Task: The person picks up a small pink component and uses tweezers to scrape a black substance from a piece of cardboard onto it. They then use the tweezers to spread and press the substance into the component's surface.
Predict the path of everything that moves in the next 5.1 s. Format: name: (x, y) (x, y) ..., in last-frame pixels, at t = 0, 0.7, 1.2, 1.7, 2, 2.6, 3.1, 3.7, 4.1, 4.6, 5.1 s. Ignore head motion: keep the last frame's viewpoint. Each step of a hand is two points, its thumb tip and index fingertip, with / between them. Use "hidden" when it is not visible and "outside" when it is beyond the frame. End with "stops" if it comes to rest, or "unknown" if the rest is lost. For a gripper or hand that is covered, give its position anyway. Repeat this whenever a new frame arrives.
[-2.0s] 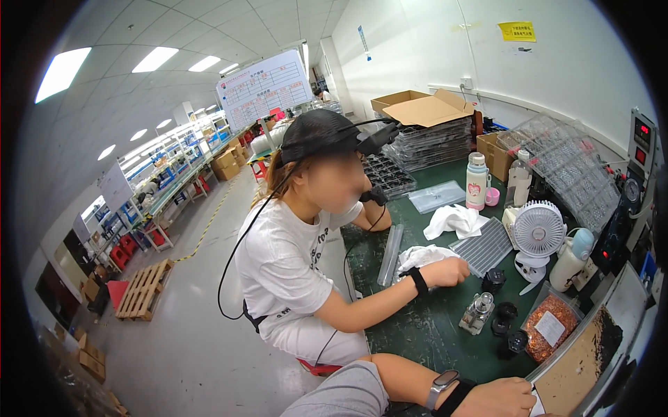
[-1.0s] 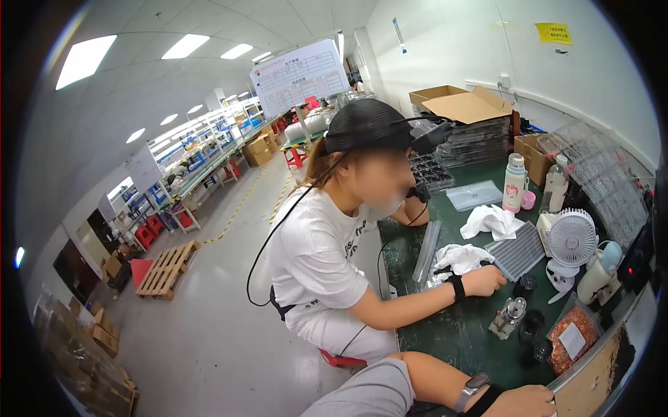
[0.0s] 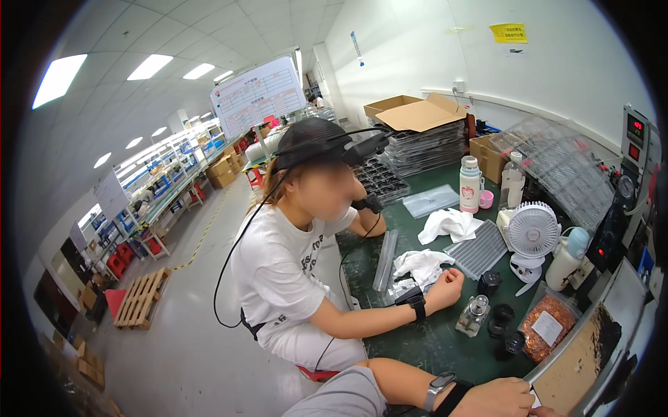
right hand: outside/(535, 407) outside outside outside/(532, 406) outside/(531, 407) outside/(532, 406) outside/(532, 406) outside/(532, 406) outside/(531, 409) stops

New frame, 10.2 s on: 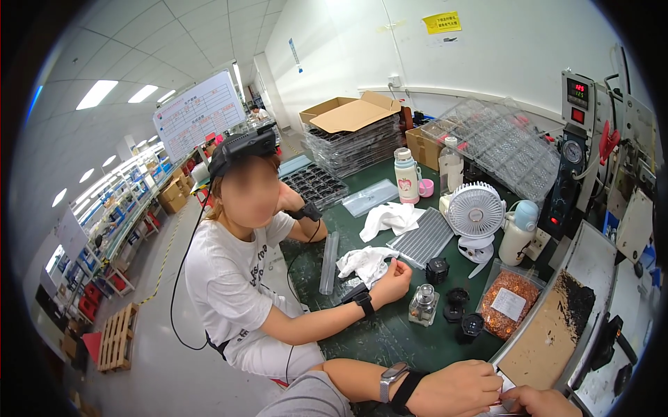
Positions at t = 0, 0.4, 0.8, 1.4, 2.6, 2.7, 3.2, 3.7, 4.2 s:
metal tweezers: (507, 404) (507, 404) (507, 406) (508, 404) outside outside (508, 416) stops

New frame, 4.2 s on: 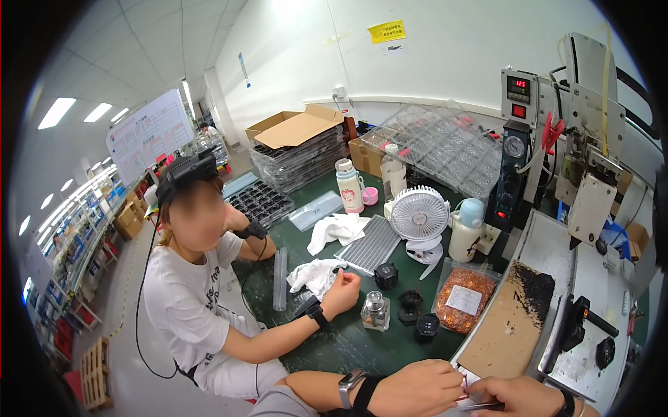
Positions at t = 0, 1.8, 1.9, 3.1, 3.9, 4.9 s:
metal tweezers: (483, 406) (495, 398) (498, 399) (494, 416) hidden (490, 378)
left hand: (457, 406)/(453, 399) (454, 409)/(453, 401) (455, 409)/(454, 401) (446, 409)/(454, 401) (457, 406)/(458, 399) (439, 409)/(457, 400)
right hand: (479, 415)/(474, 393) (485, 409)/(482, 394) (489, 407)/(488, 393) outside (498, 415)/(501, 412) (499, 391)/(492, 359)

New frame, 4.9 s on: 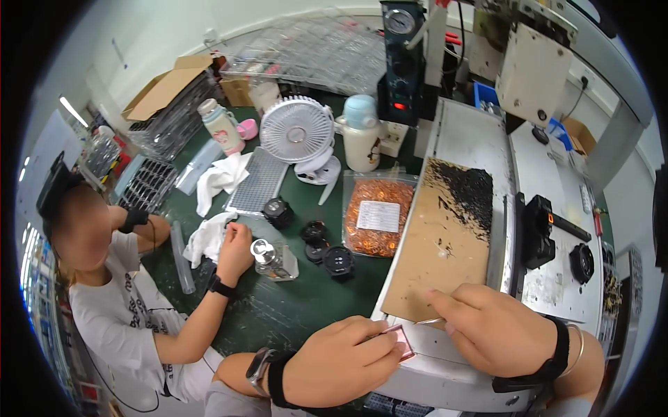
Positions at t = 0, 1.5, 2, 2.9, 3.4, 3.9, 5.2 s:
small pink square component: (399, 343) (385, 357) stops
metal tweezers: (435, 321) (421, 348) stops
left hand: (385, 366)/(402, 354) (374, 364)/(390, 349) (370, 365)/(388, 347) (365, 373)/(387, 351) (368, 376)/(392, 357) (369, 377)/(390, 357) (374, 361)/(387, 346)
right hand: (453, 335)/(431, 296) (446, 352)/(431, 348) (445, 353)/(429, 345) (444, 353)/(428, 346) stops

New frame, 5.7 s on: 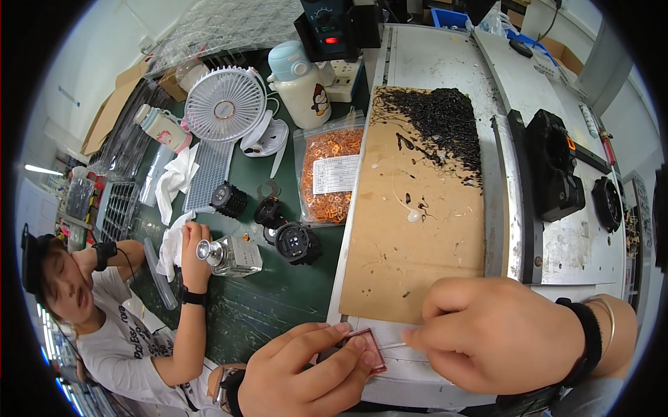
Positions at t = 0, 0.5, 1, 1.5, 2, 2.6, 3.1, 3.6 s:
small pink square component: (364, 351) (365, 355) (366, 350) (368, 348) (371, 365) (375, 362) (348, 343) (362, 343)
metal tweezers: (401, 345) (402, 354) (403, 346) (408, 344) (429, 338) (419, 357) (420, 345) (411, 306)
left hand: (349, 366)/(364, 349) (348, 380)/(368, 363) (350, 375)/(369, 358) (351, 372)/(371, 357) (360, 386)/(373, 377) (368, 381)/(386, 377) (343, 367)/(350, 365) (351, 371)/(370, 359)
right hand: (430, 355)/(417, 347) (431, 360)/(419, 353) (430, 351)/(419, 346) (440, 353)/(428, 346) (407, 370)/(406, 343) (411, 371)/(405, 357) (412, 367)/(407, 353) (419, 331)/(423, 311)

